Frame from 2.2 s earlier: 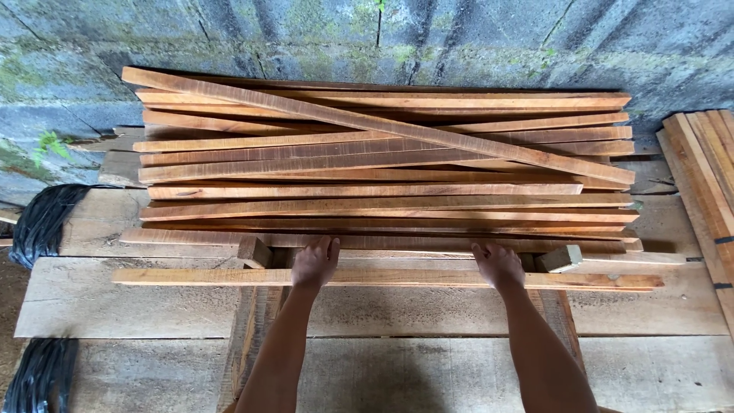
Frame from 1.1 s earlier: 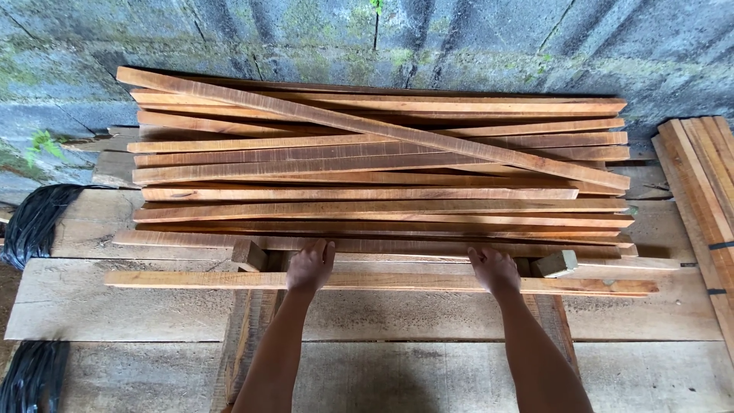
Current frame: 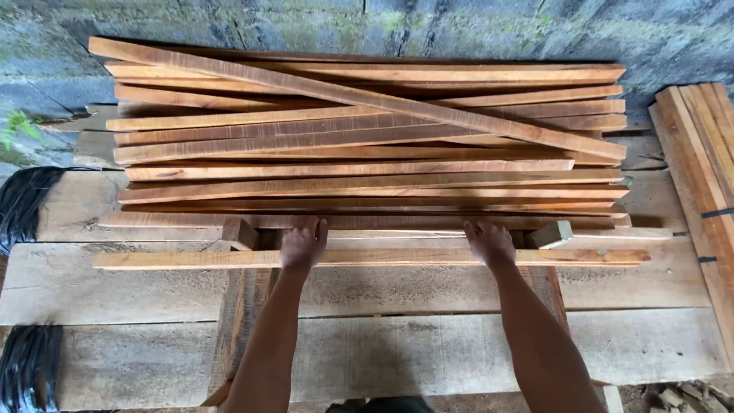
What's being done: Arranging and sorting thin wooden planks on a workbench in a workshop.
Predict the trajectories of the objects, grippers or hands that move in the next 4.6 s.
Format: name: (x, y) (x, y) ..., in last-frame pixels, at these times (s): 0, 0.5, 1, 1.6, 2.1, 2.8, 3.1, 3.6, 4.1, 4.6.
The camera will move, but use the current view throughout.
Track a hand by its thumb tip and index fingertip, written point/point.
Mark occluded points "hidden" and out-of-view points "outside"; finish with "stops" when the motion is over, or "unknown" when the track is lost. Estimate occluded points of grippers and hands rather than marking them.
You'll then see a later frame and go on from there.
long brown saw-marked plank: (362, 98) (362, 98) (362, 98) (362, 98) (362, 98) (373, 116) (373, 126) (383, 153) (381, 202) (375, 233)
left hand: (326, 224)/(319, 231) (323, 222)/(316, 226) (326, 230)/(318, 224) (310, 220)/(304, 213) (309, 162)/(314, 144) (312, 114)/(312, 78) (306, 108)/(310, 95) (303, 165)/(303, 142) (307, 218)/(303, 204) (314, 268)/(299, 251)
right hand: (465, 226)/(477, 244) (464, 227)/(475, 241) (467, 233)/(476, 243) (472, 227)/(479, 222) (477, 169)/(487, 147) (467, 134)/(481, 108) (475, 146)/(486, 122) (499, 173)/(516, 153) (516, 218)/(522, 215) (493, 267)/(517, 251)

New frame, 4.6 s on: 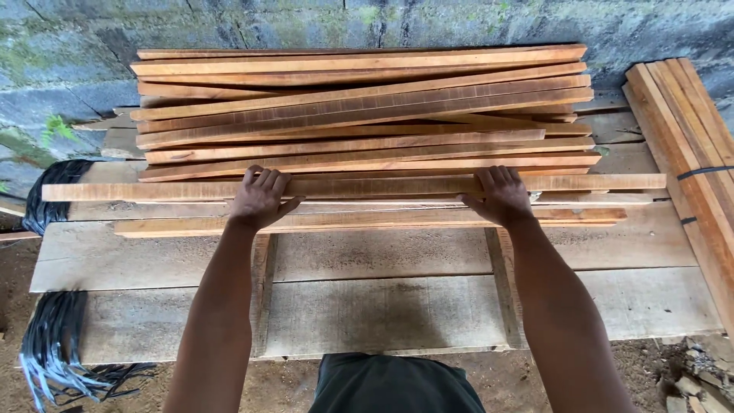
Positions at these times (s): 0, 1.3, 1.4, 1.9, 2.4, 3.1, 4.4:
long brown saw-marked plank: (361, 187) (374, 212) (373, 211) (367, 213) (371, 209) stops
left hand: (298, 198)/(284, 181) (311, 219)/(304, 203) (311, 219)/(305, 202) (309, 220)/(303, 204) (299, 216)/(293, 205) (310, 220)/(300, 206) (315, 227)/(311, 212)
right hand: (461, 196)/(480, 178) (460, 218)/(467, 201) (460, 218)/(466, 201) (458, 220)/(465, 204) (464, 215)/(472, 199) (452, 217)/(463, 203) (447, 222)/(454, 207)

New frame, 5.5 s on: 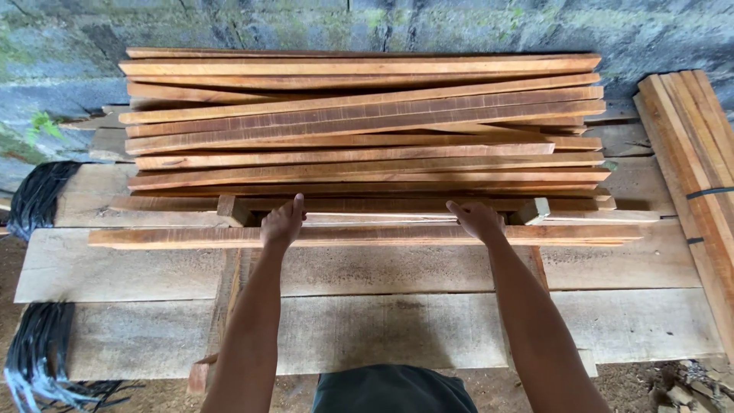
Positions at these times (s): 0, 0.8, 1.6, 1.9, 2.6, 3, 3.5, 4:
light orange wooden plank: (362, 68) (362, 68) (362, 68) (362, 68) (356, 109) (369, 180) stops
tan wooden plank: hidden hidden hidden hidden (356, 72) (361, 73) (353, 92) (360, 118)
left hand: (304, 199)/(302, 218) (322, 204)/(316, 197) (296, 113)/(289, 85) (300, 75)/(284, 41) (301, 90)/(294, 70) (302, 90)/(286, 70) (308, 86)/(287, 81) (305, 120)/(289, 110)
right hand: (450, 206)/(458, 219) (453, 202)/(464, 204) (429, 108)/(431, 76) (424, 81)/(436, 39) (427, 78)/(438, 62) (432, 72)/(447, 64) (427, 91)/(443, 83) (426, 122)/(444, 105)

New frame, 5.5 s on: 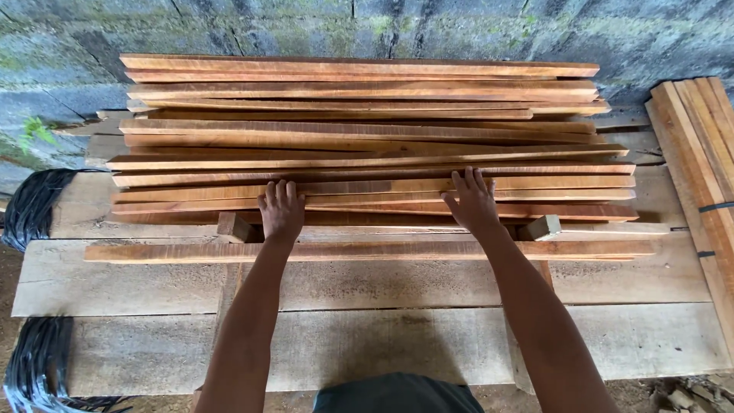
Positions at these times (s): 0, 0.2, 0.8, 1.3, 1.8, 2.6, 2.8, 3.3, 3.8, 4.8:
light orange wooden plank: (374, 198) (374, 198) (375, 204) (371, 200) (379, 209) (383, 266) (380, 283) (379, 280) (379, 280) (379, 266)
left hand: (302, 196)/(290, 185) (303, 197)/(291, 181) (312, 216)/(297, 198) (296, 204)/(290, 191) (290, 228)/(280, 214) (324, 285)/(300, 262) (318, 299)/(302, 284) (321, 295)/(308, 278) (312, 292)/(303, 278) (305, 274)/(306, 266)
right hand: (443, 195)/(453, 171) (444, 195)/(455, 176) (436, 214)/(447, 194) (444, 208)/(457, 198) (466, 223)/(476, 203) (447, 282)/(456, 259) (441, 295)/(445, 277) (436, 293)/(441, 275) (448, 291)/(453, 280) (443, 279)/(451, 271)

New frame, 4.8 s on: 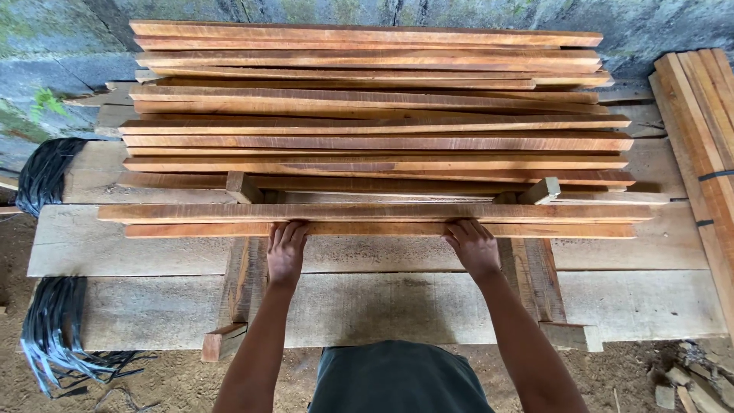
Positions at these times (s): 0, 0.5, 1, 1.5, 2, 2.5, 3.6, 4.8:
left hand: (307, 235)/(308, 226) (314, 237)/(309, 225) (319, 241)/(311, 226) (319, 245)/(310, 229) (331, 235)/(308, 224) (324, 241)/(307, 224) (306, 149)/(299, 135) (294, 142)/(277, 128)
right hand: (442, 236)/(449, 229) (441, 239)/(449, 226) (440, 242)/(453, 225) (436, 241)/(446, 227) (441, 227)/(449, 226) (437, 221)/(451, 224) (457, 161)/(463, 157) (452, 138)/(468, 118)

